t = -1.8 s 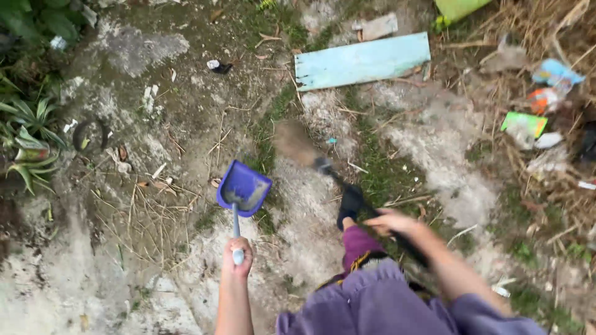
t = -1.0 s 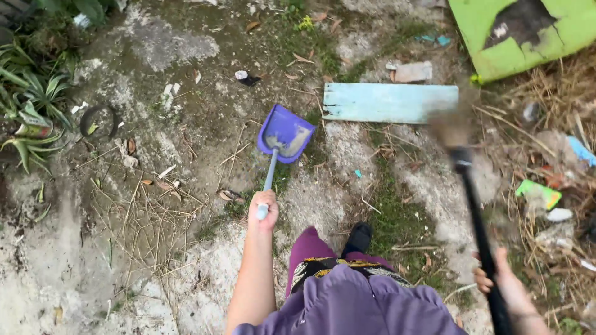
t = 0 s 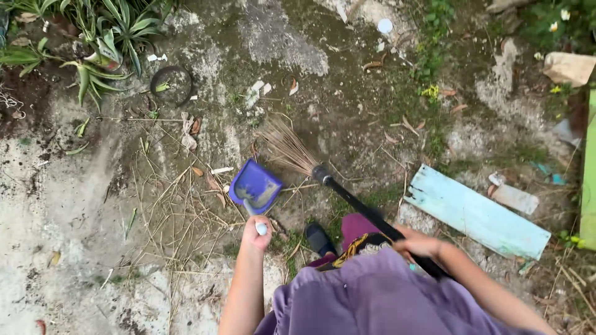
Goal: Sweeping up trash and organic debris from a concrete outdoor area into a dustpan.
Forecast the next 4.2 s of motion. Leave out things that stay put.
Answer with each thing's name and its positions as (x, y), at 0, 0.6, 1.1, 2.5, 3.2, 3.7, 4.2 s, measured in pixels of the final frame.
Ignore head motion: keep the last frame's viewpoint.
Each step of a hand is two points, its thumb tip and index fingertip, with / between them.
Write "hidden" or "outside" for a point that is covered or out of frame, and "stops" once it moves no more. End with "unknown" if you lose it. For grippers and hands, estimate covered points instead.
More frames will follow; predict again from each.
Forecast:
purple long-handled dustpan: (255, 187) (286, 107) (297, 12) (279, 22) (288, 79) (294, 122) (280, 138)
stick broom with black handle: (322, 174) (389, 80) outside outside (338, 5) (333, 34) outside
flat wooden stick: (355, 8) (355, 8) (355, 8) (325, 2) (290, 56) (290, 56) (277, 79)
left hand: (260, 214)/(255, 217) (269, 140)/(267, 144) (280, 52)/(279, 55) (295, 53)/(295, 54) (318, 105)/(317, 108) (319, 140)/(320, 142) (304, 157)/(305, 158)
right hand: (395, 249)/(388, 239) (401, 136)/(400, 141) (462, 75)/(468, 70) outside outside (409, 17)/(396, 20) outside

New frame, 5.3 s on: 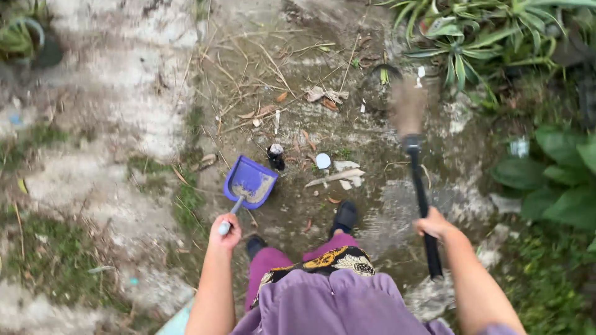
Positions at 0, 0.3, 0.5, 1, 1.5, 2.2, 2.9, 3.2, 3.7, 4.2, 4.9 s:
purple long-handled dustpan: (250, 182) (269, 183) (276, 182) (278, 186) (271, 186) (266, 186) (255, 195) (252, 198) (249, 214) (254, 208) (322, 203)
stick broom with black handle: (412, 144) (363, 163) (397, 126) (391, 140) (406, 117) (413, 138) (342, 199) (409, 242) (300, 208) (389, 232) (382, 187)
black ring-shaped band: (382, 86) (382, 86) (382, 86) (363, 88) (270, 126) stops
round white lid: (322, 161) (322, 161) (322, 161) (322, 161) (322, 161) (322, 161) (322, 161) (322, 161) (291, 166) (304, 132) (304, 132)
flat wooden stick: (333, 178) (333, 178) (333, 178) (333, 178) (333, 178) (333, 178) (314, 190) (323, 190) (286, 142) (288, 138) (288, 138)
crumpled beige paper scrap: (325, 95) (302, 100) (274, 132) stops
left hand: (226, 215)/(226, 218) (247, 204)/(247, 209) (248, 205)/(253, 204) (255, 207)/(256, 210) (249, 208)/(247, 213) (250, 201)/(248, 206) (241, 211)/(242, 214) (237, 215)/(235, 218) (229, 230)/(229, 234) (240, 226)/(235, 229) (295, 193)/(295, 195)
right hand: (415, 227)/(418, 219) (461, 247)/(443, 227) (498, 232)/(486, 207) (440, 211)/(435, 200) (475, 204)/(466, 186) (469, 231)/(468, 212) (382, 313)/(382, 291) outside (320, 309)/(322, 293) (389, 326)/(392, 312) (452, 308)/(441, 280)

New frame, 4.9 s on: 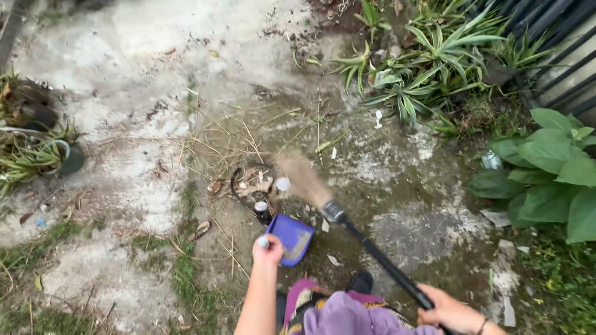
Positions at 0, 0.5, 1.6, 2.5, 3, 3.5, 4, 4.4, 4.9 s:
purple long-handled dustpan: (291, 239) (322, 169) (293, 140) (316, 127) (314, 105) (290, 70) (281, 53) (271, 49) (266, 61)
stick broom with black handle: (333, 212) (427, 144) (339, 121) (337, 88) (353, 11) (323, 41) outside (304, 25) outside
left hand: (263, 234)/(263, 236) (289, 189)/(285, 194) (282, 166)/(283, 170) (317, 148)/(319, 150) (316, 121)/(317, 124) (290, 92)/(292, 94) (280, 75)/(281, 78) (271, 66)/(272, 68) (278, 75)/(280, 76)
right hand: (419, 323)/(406, 296) (452, 223)/(454, 218) (408, 153)/(396, 153) (412, 84)/(401, 88) (419, 32)/(414, 31) (390, 34)/(377, 37) (378, 3)/(379, 4) (371, 1)/(360, 11) outside

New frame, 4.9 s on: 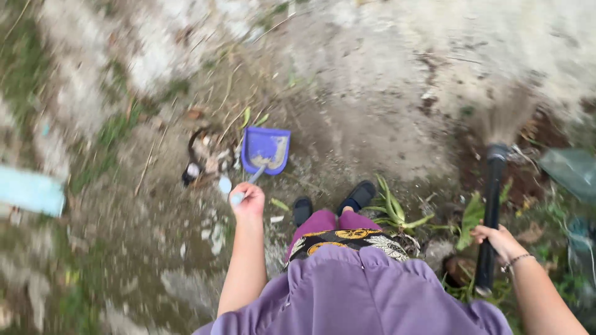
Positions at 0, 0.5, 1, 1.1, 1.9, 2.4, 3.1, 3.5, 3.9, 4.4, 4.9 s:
purple long-handled dustpan: (265, 151) (249, 186) (222, 230) (217, 240) (209, 267) (210, 255) (215, 197) (218, 192) (217, 206) (213, 208) (212, 204)
stick broom with black handle: (497, 154) (311, 164) (393, 109) (387, 122) (235, 210) (222, 148) (220, 73) (242, 127) (251, 160) (216, 127) (210, 46)
black ring-shaped band: (210, 149) (210, 149) (210, 149) (210, 149) (210, 149) (210, 149) (210, 149) (210, 149) (163, 196) (148, 205) (147, 208)
round white lid: (224, 184) (224, 184) (224, 184) (224, 184) (224, 184) (224, 184) (224, 184) (224, 184) (187, 217) (213, 215) (213, 215)
flat wooden stick: hidden hidden hidden hidden hidden hidden hidden hidden (158, 210) (171, 206) (171, 206)
crumpled beige paper scrap: (205, 157) (205, 157) (205, 157) (205, 157) (205, 157) (205, 157) (205, 157) (205, 157) (179, 194) hidden hidden
bunch of dry twigs and straw: (233, 93) (233, 93) (233, 93) (233, 93) (173, 151) (164, 153) (181, 112) (185, 114) (174, 152) (162, 175) (191, 168)
left hand: (238, 185)/(237, 189) (231, 226)/(232, 231) (218, 283)/(219, 287) (215, 291)/(216, 294) (217, 299)/(218, 303) (213, 273)/(214, 276) (222, 222)/(224, 225) (225, 209)/(225, 213) (218, 217)/(219, 217) (217, 230)/(218, 231) (221, 228)/(224, 229)
right hand: (473, 228)/(475, 222) (400, 229)/(391, 213) (428, 177)/(427, 171) (401, 175)/(407, 179) (343, 244)/(332, 227) (311, 170)/(315, 167) (270, 77)/(273, 76) (305, 107)/(308, 104) (317, 125)/(313, 116) (285, 69)/(278, 60) (262, 46)/(263, 45)

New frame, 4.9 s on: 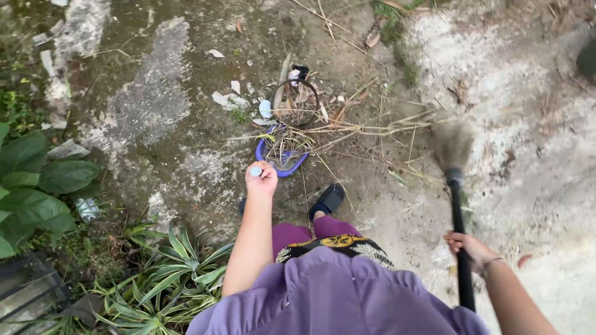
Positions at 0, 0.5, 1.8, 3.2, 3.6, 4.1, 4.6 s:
purple long-handled dustpan: (283, 152) (282, 153) (285, 155) (258, 149) (251, 146) (247, 145) (238, 143)
stick broom with black handle: (453, 177) (373, 181) (357, 155) (322, 157) (343, 140) (351, 166) (298, 186)
black ring-shaped band: (295, 102) (295, 102) (295, 102) (295, 102) (295, 102) (295, 102) (239, 118)
crumpled black and white wrapper: (298, 73) (298, 73) (298, 73) hidden (272, 109) (279, 106) (262, 105)
bunch of dry twigs and straw: (326, 132) (317, 121) (312, 118) (294, 117) (281, 126) (280, 122) (270, 113)
left hand: (256, 161)/(255, 166) (253, 165)/(252, 170) (270, 167)/(273, 167) (252, 164)/(250, 167) (250, 174)/(246, 177) (249, 170)/(247, 171) (257, 177)/(250, 180)
right hand: (443, 238)/(444, 236) (422, 269)/(424, 263) (400, 231)/(402, 219) (393, 220)/(399, 209) (414, 258)/(418, 232) (357, 241)/(360, 233) (333, 271)/(338, 263)

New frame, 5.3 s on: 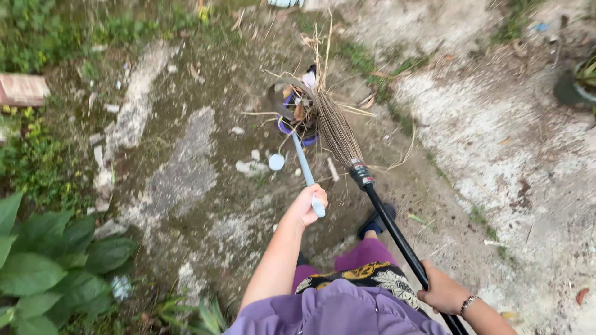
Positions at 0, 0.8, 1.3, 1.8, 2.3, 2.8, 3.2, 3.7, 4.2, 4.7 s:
purple long-handled dustpan: (300, 116) outside outside outside outside outside outside outside outside outside
stick broom with black handle: (360, 174) (504, 28) outside outside outside outside outside outside outside outside
black ring-shaped band: (289, 104) outside outside outside outside outside outside outside outside outside
crumpled black and white wrapper: (310, 76) outside outside outside outside outside outside hidden hidden hidden
bunch of dry twigs and straw: (315, 102) outside outside outside outside outside outside outside hidden hidden
left hand: (322, 187)/(315, 192) (451, 40)/(444, 47) outside outside outside outside outside outside outside outside
right hand: (418, 295)/(424, 263) (552, 155)/(551, 139) outside/(595, 45) outside outside outside outside outside outside outside

